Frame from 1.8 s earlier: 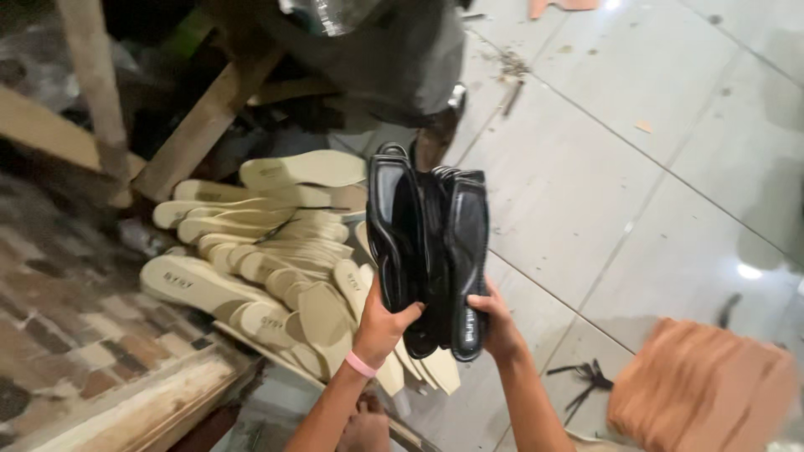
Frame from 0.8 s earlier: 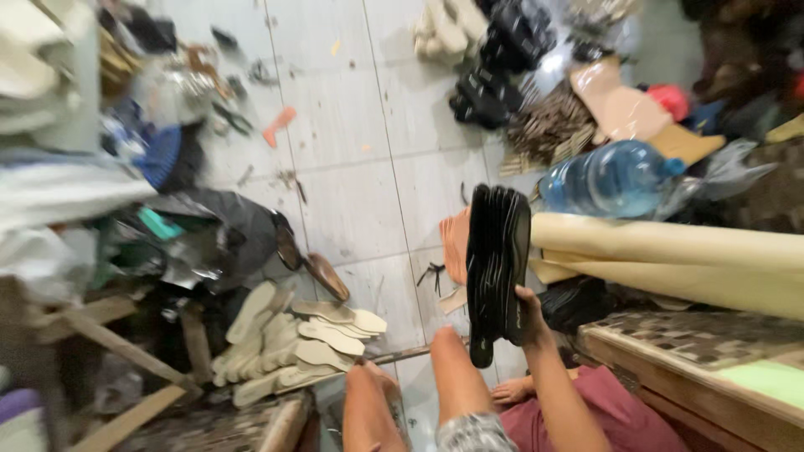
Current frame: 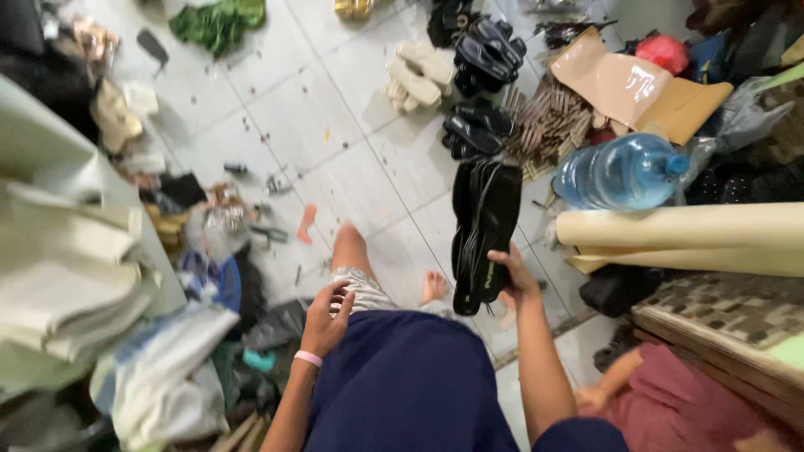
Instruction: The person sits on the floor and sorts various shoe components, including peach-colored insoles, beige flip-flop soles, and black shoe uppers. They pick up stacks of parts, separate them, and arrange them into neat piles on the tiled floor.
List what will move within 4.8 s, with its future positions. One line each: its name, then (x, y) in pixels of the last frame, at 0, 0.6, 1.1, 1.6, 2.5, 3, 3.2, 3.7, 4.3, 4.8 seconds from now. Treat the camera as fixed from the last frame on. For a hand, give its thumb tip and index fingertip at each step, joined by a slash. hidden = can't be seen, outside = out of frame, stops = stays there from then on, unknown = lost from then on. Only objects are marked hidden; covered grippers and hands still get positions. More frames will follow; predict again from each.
stack of black insoles: (485, 232) (415, 203) (409, 149) (400, 134) (401, 142) stops
black-edged beige insole: hidden hidden hidden hidden hidden (355, 127) (349, 117) stops
black-edged beige insole: hidden hidden hidden hidden hidden hidden hidden (428, 168) (440, 178) (387, 138)
black-edged beige insole: hidden hidden hidden hidden hidden hidden hidden hidden (413, 143) (333, 96)
left hand: (351, 294)/(347, 282) (356, 235)/(347, 210) (348, 171)/(341, 147) (400, 143)/(393, 122) (369, 123)/(380, 134) (362, 121)/(361, 124) (357, 118)/(338, 100) (386, 137)/(396, 126) (390, 138)/(397, 135) (342, 114)/(332, 104)
right hand: (492, 254)/(485, 236) (415, 213)/(423, 206) (403, 162)/(426, 153) (390, 152)/(408, 139) (401, 153)/(410, 149) (402, 152)/(414, 147) (393, 154)/(411, 143) (429, 167)/(436, 166) (420, 184)/(442, 186) (370, 157)/(393, 147)

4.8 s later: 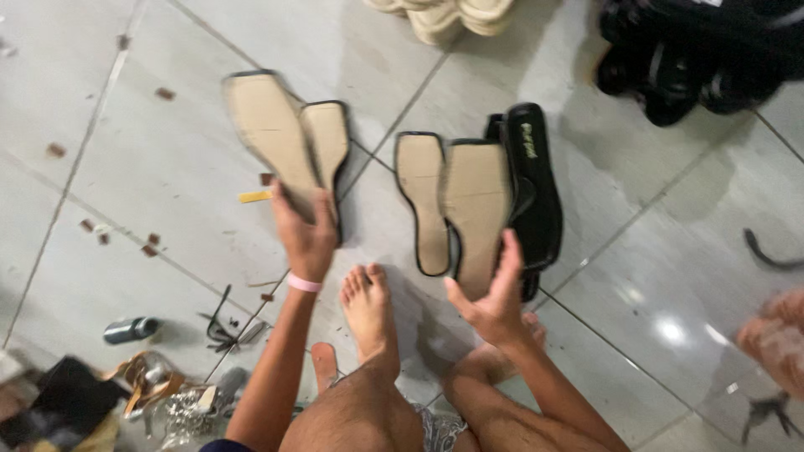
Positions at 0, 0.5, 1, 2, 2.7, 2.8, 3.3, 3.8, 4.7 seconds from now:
stack of black insoles: (533, 195) (517, 198) (516, 194) (523, 181) (593, 179) stops
black-edged beige insole: (477, 211) (436, 205) stops
black-edged beige insole: (270, 141) (228, 158) (273, 152) stops
black-edged beige insole: hidden hidden (548, 176) (438, 159) (670, 217) (702, 226) (766, 209) (766, 209) (686, 253)
black-edged beige insole: hidden hidden hidden hidden (702, 316) (689, 315) (687, 324) (635, 227) (684, 245)
black-edged beige insole: hidden hidden hidden hidden hidden hidden hidden (617, 204) (538, 195)
left hand: (318, 191)/(276, 174) (282, 207)/(226, 190) (337, 200)/(294, 171) (424, 229)/(414, 205) (550, 275)/(551, 245) (568, 297)/(585, 258) (507, 247)/(543, 220) (517, 214)/(543, 170) (480, 200)/(499, 219)
right hand: (448, 284)/(507, 233) (488, 236)/(549, 188) (518, 236)/(589, 201) (495, 244)/(561, 200) (730, 341)/(715, 366) (735, 347)/(732, 369) (720, 366)/(717, 366) (558, 275)/(608, 234) (631, 262)/(712, 267)

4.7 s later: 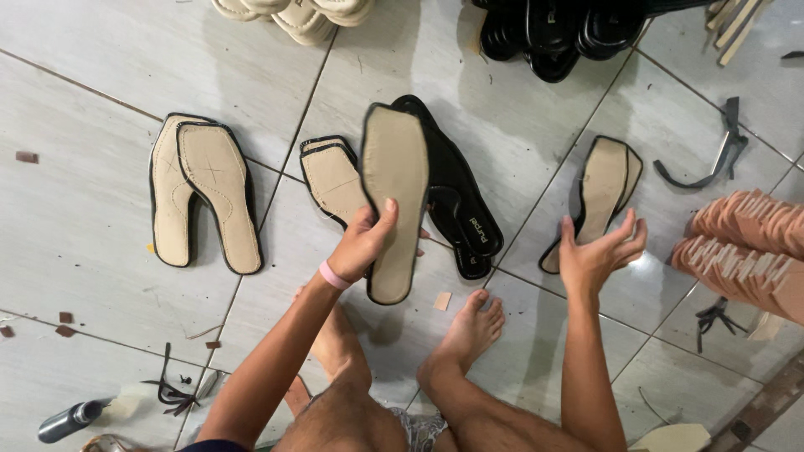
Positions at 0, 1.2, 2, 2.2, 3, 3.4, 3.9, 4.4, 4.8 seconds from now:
black-edged beige insole: (593, 207) (559, 254) stops
black-edged beige insole: (393, 201) (450, 169) stops
black-edged beige insole: hidden (521, 263) (517, 200) (557, 176) (528, 164) (424, 177) stops
black-edged beige insole: hidden (487, 233) (311, 149) (256, 158) (309, 195) (229, 178) (331, 266) (237, 211) (166, 204)
black-edged beige insole: hidden (424, 326) (376, 205) (337, 199) (376, 228) (315, 223) (337, 332) (329, 279) (348, 265)
left hand: (390, 200)/(417, 213) (477, 288)/(472, 224) (342, 217)/(324, 179) (303, 229)/(273, 188) (327, 250)/(316, 211) (259, 252)/(250, 219) (303, 317)/(303, 276) (199, 279)/(208, 258) (150, 299)/(105, 257)
right hand: (561, 220)/(630, 209) (509, 263)/(515, 273) (548, 242)/(552, 243) (546, 233)/(569, 226) (497, 217)/(542, 188) (431, 234)/(458, 194) (373, 307)/(352, 291) (358, 293)/(334, 296) (370, 293)/(360, 298)

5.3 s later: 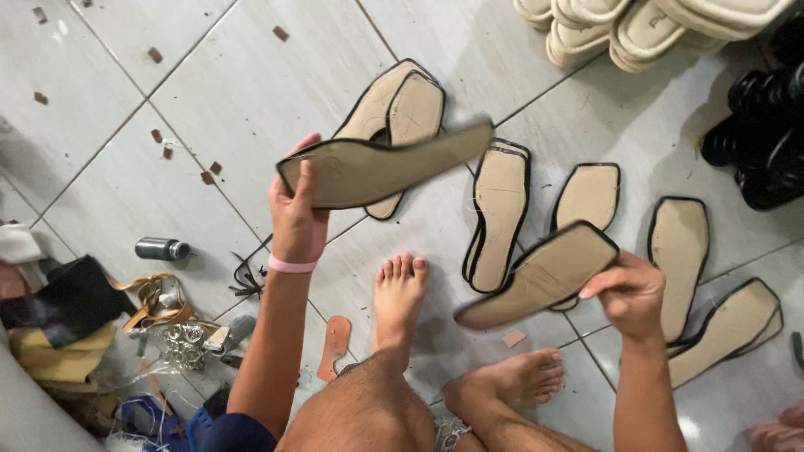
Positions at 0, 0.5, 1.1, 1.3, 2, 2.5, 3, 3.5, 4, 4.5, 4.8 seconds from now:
black-edged beige insole: (722, 329) (722, 329) (722, 329) (722, 329) (722, 329) (731, 325) (747, 343) (774, 360) stops
black-edged beige insole: (585, 201) (585, 201) (585, 201) (585, 201) (556, 216) stops
black-edged beige insole: (377, 167) (352, 213) (597, 286) (731, 352) (663, 292) stops
black-edged beige insole: (543, 274) (488, 225) (480, 221) stops
left hand: (307, 163)/(315, 138) (345, 172)/(339, 145) (530, 237)/(514, 192) (530, 250)/(518, 202) (541, 299)/(582, 278) (532, 233)/(553, 209) (433, 185)/(406, 135) (462, 182)/(469, 145) (797, 176)/outside unknown
right hand: (595, 282)/(587, 288) (477, 252)/(533, 214) (569, 323)/(623, 316) (662, 355)/(708, 366) (611, 304)/(666, 311) (682, 330)/(753, 351) (684, 307)/(746, 317) (643, 289)/(691, 289) (743, 304)/(757, 303) (756, 325)/(769, 318) (721, 342)/(734, 308)

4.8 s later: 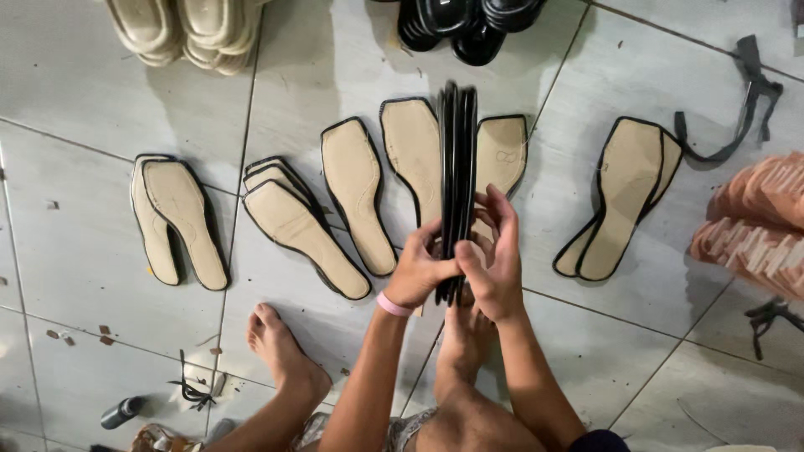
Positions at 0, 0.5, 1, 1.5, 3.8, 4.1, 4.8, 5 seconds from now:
black-edged beige insole: (412, 157) (412, 157) (416, 162) (426, 157) (429, 170) (429, 170) hidden hidden
bundle of black insoles: (456, 188) (573, 198) (551, 178) (551, 190) (561, 242) (560, 246) (559, 217) (559, 219)
left hand: (473, 258)/(471, 221) (465, 263)/(428, 213) (435, 214)/(396, 190) (434, 221)/(403, 191) unknown
right hand: (460, 245)/(491, 189) (536, 240)/(595, 222) (526, 207)/(580, 186) (523, 222)/(556, 192) (542, 276)/(580, 265) (540, 279)/(580, 270) (536, 255)/(582, 243) (537, 257)/(584, 245)

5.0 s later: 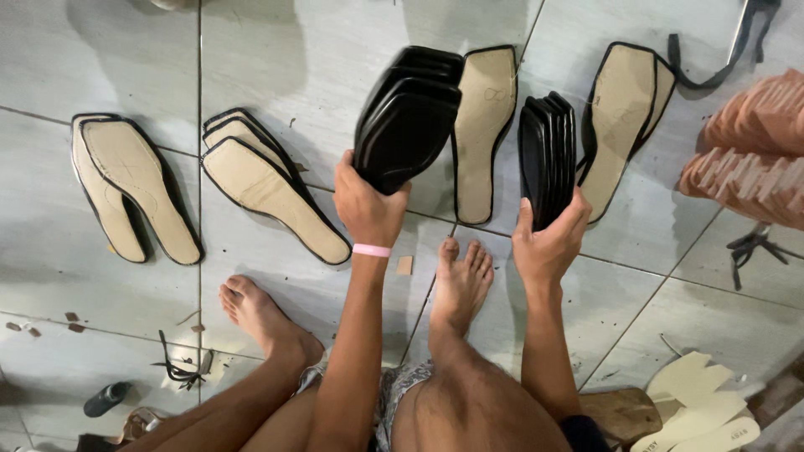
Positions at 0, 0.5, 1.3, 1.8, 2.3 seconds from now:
bundle of black insoles: (548, 159) (577, 242) (542, 161) (547, 160) (468, 141)
bundle of black insoles: (407, 122) (388, 220) (377, 125) (376, 124) (361, 110)
left hand: (404, 174)/(349, 146) (406, 170)/(347, 163) (389, 178)/(338, 154) (404, 171)/(325, 138) (395, 142)/(313, 100)
right hand: (525, 202)/(574, 185) (535, 218)/(572, 207) (522, 206)/(567, 186) (518, 202)/(570, 183) (448, 172)/(478, 139)

